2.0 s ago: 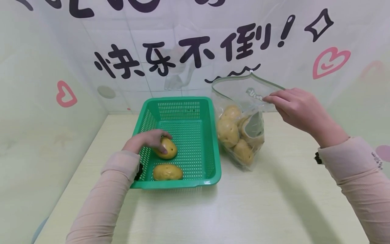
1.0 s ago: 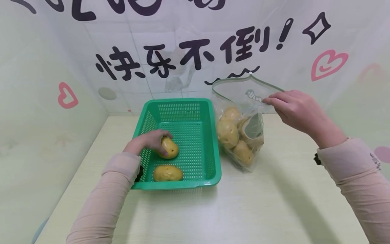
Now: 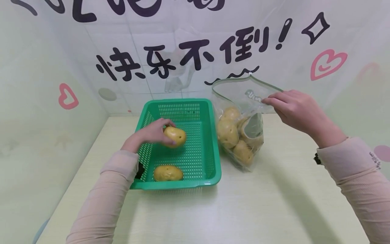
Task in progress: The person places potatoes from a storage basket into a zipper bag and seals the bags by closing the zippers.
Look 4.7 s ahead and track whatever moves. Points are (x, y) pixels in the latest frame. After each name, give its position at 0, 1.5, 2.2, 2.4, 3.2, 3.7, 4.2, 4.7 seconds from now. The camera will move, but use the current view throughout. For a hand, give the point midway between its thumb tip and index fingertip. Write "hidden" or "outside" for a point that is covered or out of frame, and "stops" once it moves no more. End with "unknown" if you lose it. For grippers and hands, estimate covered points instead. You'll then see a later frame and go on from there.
yellow potato with dark eyes: (174, 137) (190, 91) (207, 71) (214, 70) (233, 79) (234, 83) (221, 115) (221, 115)
left hand: (170, 135) (181, 88) (197, 72) (204, 71) (225, 79) (229, 82) (222, 82) (204, 83)

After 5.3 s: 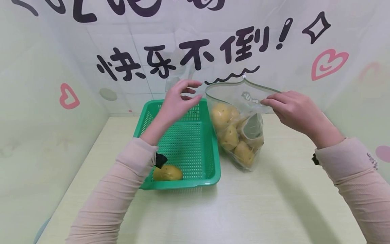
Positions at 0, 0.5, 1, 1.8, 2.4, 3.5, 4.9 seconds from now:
left hand: (196, 90) (192, 107) (188, 115) (184, 124) (178, 135) (168, 155) (162, 168)

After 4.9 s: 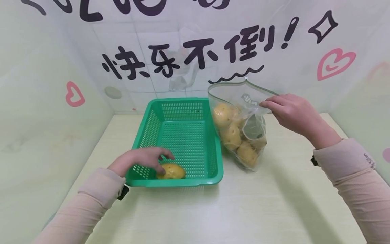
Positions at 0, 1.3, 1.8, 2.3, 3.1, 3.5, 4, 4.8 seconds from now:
oblong yellow potato: (171, 171) (171, 171) (172, 168) (172, 156) (173, 131) (178, 117) (185, 102) (195, 85)
left hand: (165, 167) (167, 171) (167, 167) (167, 155) (168, 131) (172, 117) (178, 102) (189, 87)

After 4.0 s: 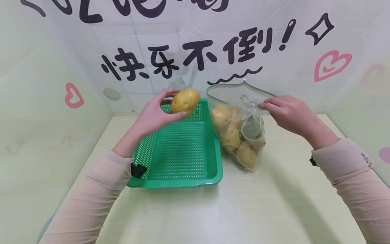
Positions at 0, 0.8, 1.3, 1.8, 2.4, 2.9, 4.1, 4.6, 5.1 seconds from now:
oblong yellow potato: (185, 102) (195, 86) (206, 82) (221, 80) (233, 85) (241, 111) hidden hidden hidden
left hand: (178, 103) (188, 88) (200, 84) (215, 82) (226, 86) (226, 90) (210, 101) (208, 92) (208, 88)
right hand: (259, 107) (258, 108) (258, 108) (258, 108) (258, 108) (259, 107) (262, 102) (268, 94) (269, 93)

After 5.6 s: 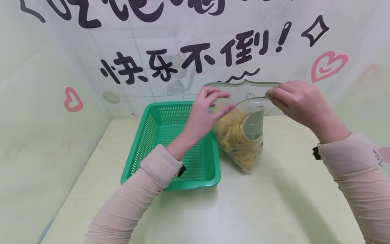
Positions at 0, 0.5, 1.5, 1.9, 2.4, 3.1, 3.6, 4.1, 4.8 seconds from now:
clear zipper bag with green cartoon print: (241, 125) (242, 126) (247, 125) (247, 128) (247, 128) (248, 125) (252, 124) (257, 124) (254, 127)
left hand: (226, 101) (231, 108) (222, 92) (212, 90) (210, 90) (202, 84) (200, 83) (201, 78) (225, 81)
right hand: (263, 96) (260, 99) (277, 84) (270, 85) (271, 90) (282, 85) (294, 76) (307, 70) (280, 76)

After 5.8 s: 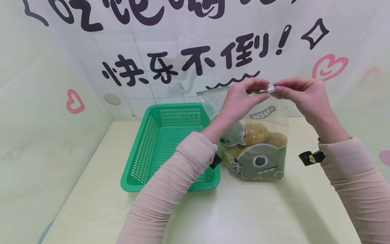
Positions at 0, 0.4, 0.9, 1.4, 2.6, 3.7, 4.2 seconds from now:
left hand: (264, 89) (263, 90) (257, 93) (257, 96) (237, 99) (234, 99) (225, 98)
right hand: (269, 87) (267, 89) (268, 89) (265, 93) (286, 86) (282, 91) (285, 92)

